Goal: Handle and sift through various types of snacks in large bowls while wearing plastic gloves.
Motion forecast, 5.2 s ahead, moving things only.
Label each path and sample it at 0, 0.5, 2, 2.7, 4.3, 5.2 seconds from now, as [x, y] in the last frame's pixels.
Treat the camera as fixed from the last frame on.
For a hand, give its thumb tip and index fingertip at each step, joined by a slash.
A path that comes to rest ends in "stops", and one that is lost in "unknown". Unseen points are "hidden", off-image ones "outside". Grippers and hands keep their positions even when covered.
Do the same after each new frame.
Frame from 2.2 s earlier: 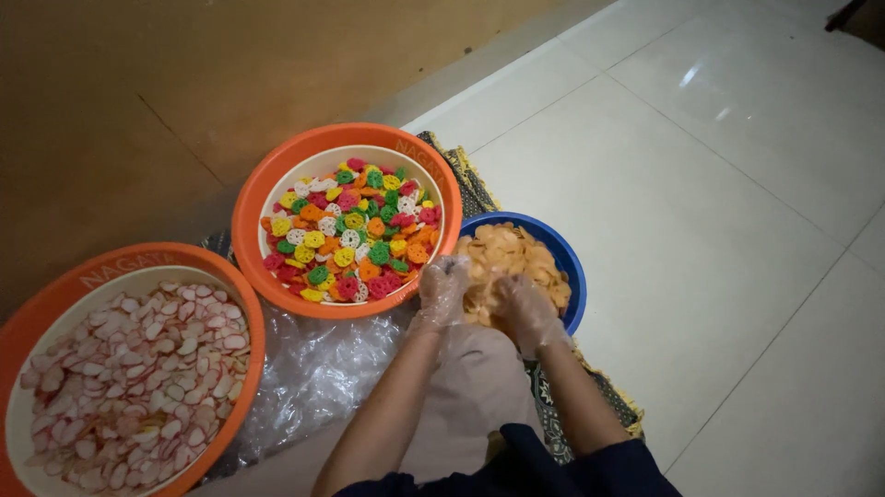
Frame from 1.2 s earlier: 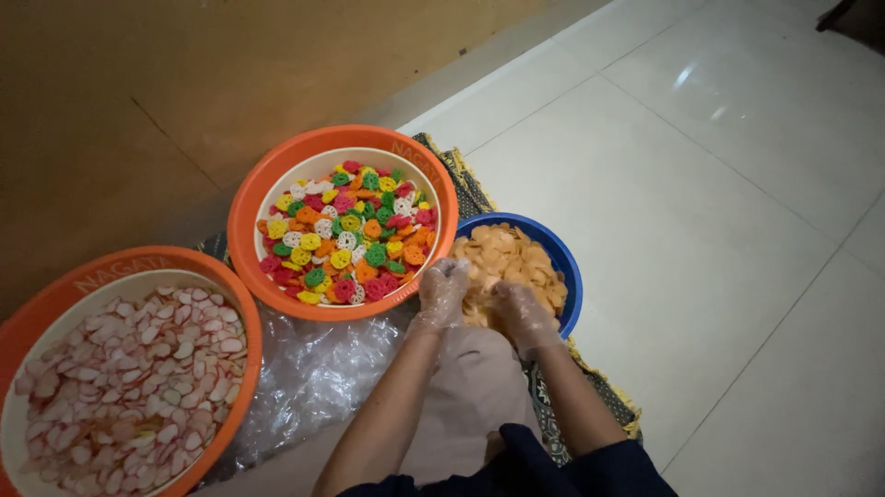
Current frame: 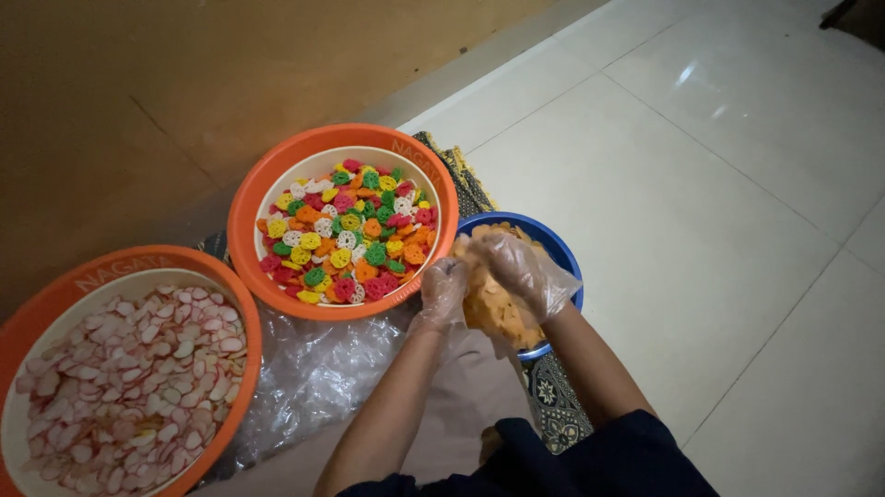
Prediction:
small clear plastic bag of orange crackers: [474, 280] [467, 285] [476, 280] [475, 281] outside outside
left hand: [464, 261]/[465, 263] [459, 260]/[458, 260] [464, 263]/[465, 265] [462, 261]/[462, 267] outside outside
right hand: [481, 253]/[470, 238] [500, 249]/[496, 238] [485, 239]/[485, 239] [482, 263]/[478, 253] outside outside

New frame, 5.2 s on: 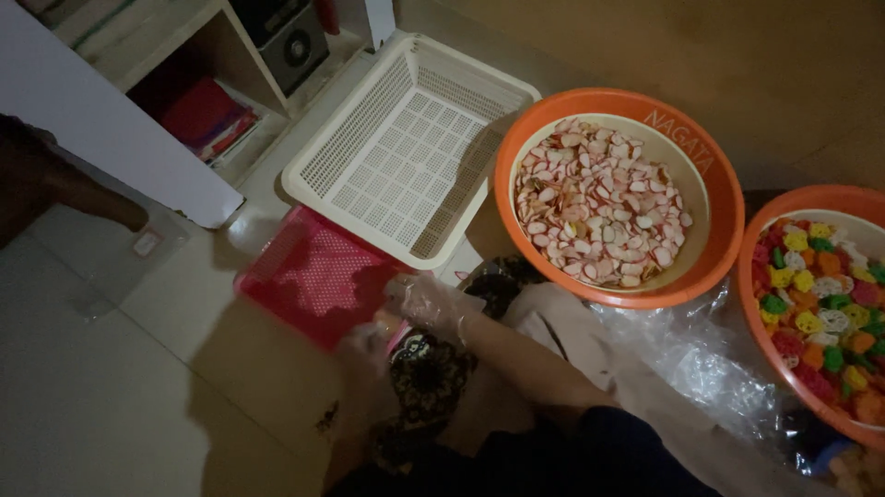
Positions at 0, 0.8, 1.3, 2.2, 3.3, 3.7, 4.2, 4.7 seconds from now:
small clear plastic bag of orange crackers: [391, 329] [418, 298] hidden hidden hidden hidden hidden hidden
left hand: [377, 328]/[377, 335] [438, 304]/[405, 286] [659, 348]/[674, 334] [725, 382]/[728, 357] outside outside outside outside
right hand: [400, 316]/[399, 311] [480, 299]/[475, 289] [755, 387]/[759, 383] [865, 477]/[879, 465] outside outside outside outside

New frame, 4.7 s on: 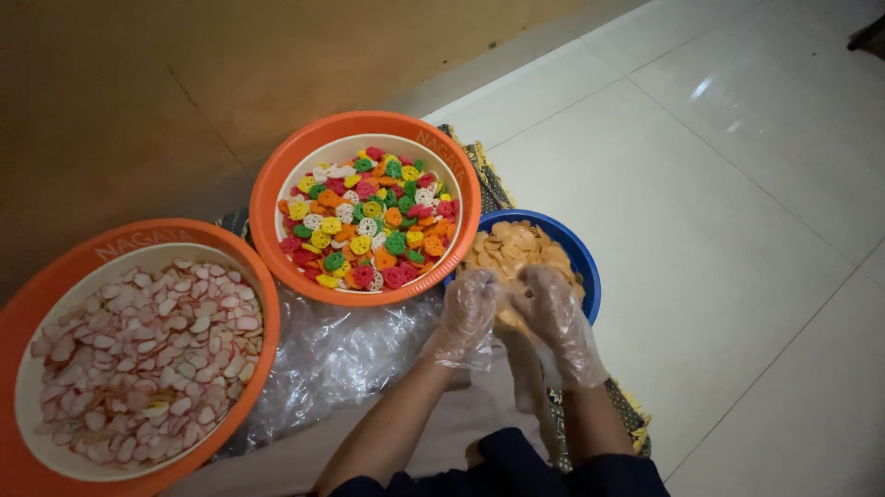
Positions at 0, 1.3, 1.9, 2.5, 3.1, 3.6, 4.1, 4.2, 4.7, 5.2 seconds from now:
small clear plastic bag: [507, 302] [490, 283] [503, 278] [506, 277] [497, 274] [504, 274] [509, 274] [507, 274] stops
left hand: [490, 273]/[491, 279] [480, 276]/[466, 277] [494, 257]/[487, 259] [498, 257]/[491, 261] [494, 255]/[490, 261] [489, 258]/[494, 253] [500, 261]/[503, 254] [494, 255]/[497, 255] [481, 261]/[481, 256] [487, 260]/[487, 254]
right hand: [504, 296]/[518, 283] [488, 282]/[494, 277] [522, 263]/[523, 251] [514, 262]/[506, 245] [510, 286]/[512, 293] [533, 265]/[536, 259] [506, 252]/[511, 235] [527, 249]/[534, 233] [504, 284]/[509, 284] [566, 284]/[547, 287]

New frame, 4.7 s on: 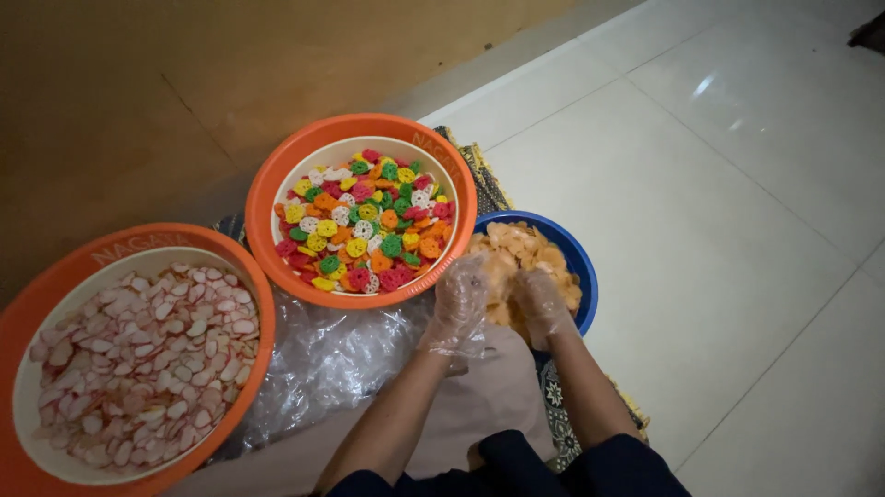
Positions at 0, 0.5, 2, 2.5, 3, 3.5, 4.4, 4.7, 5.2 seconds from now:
small clear plastic bag: [494, 277] [498, 278] [504, 274] [503, 278] stops
left hand: [479, 265]/[479, 260] [485, 264]/[485, 257] [492, 257]/[494, 249] [490, 263]/[490, 255] [501, 259]/[497, 254] [486, 262]/[483, 263] [482, 260]/[492, 250] [490, 262]/[493, 251] [489, 270]/[494, 261]
right hand: [503, 288]/[508, 287] [565, 287]/[545, 290] [549, 271]/[546, 262] [515, 286]/[513, 286] [531, 278]/[540, 234] [503, 268]/[505, 244] [514, 301]/[519, 295] [520, 270]/[538, 266] [502, 276]/[510, 252]

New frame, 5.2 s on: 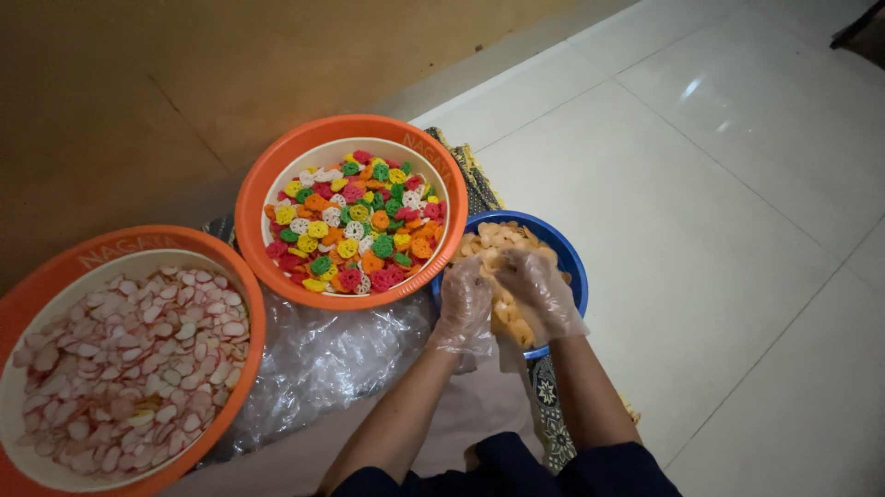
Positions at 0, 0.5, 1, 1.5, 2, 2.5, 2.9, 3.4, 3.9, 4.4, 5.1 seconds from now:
right hand: [492, 277]/[499, 253] [501, 267]/[509, 247] [512, 305]/[513, 302] [522, 288]/[518, 293] [526, 266]/[524, 262] [499, 276]/[492, 267] [510, 267]/[513, 261] [515, 295]/[516, 289] [513, 268]/[516, 259] [492, 274]/[485, 259] [510, 301]/[512, 295]

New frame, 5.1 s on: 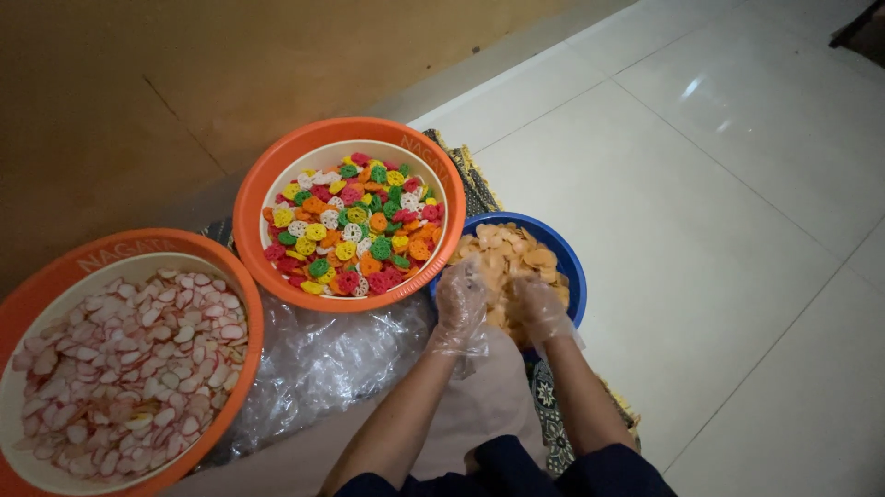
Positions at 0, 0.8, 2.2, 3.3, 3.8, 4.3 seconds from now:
right hand: [511, 299]/[513, 293] [530, 283]/[529, 286] [496, 286]/[499, 281] [501, 263]/[501, 250] [503, 265]/[498, 243] [513, 297]/[517, 294]

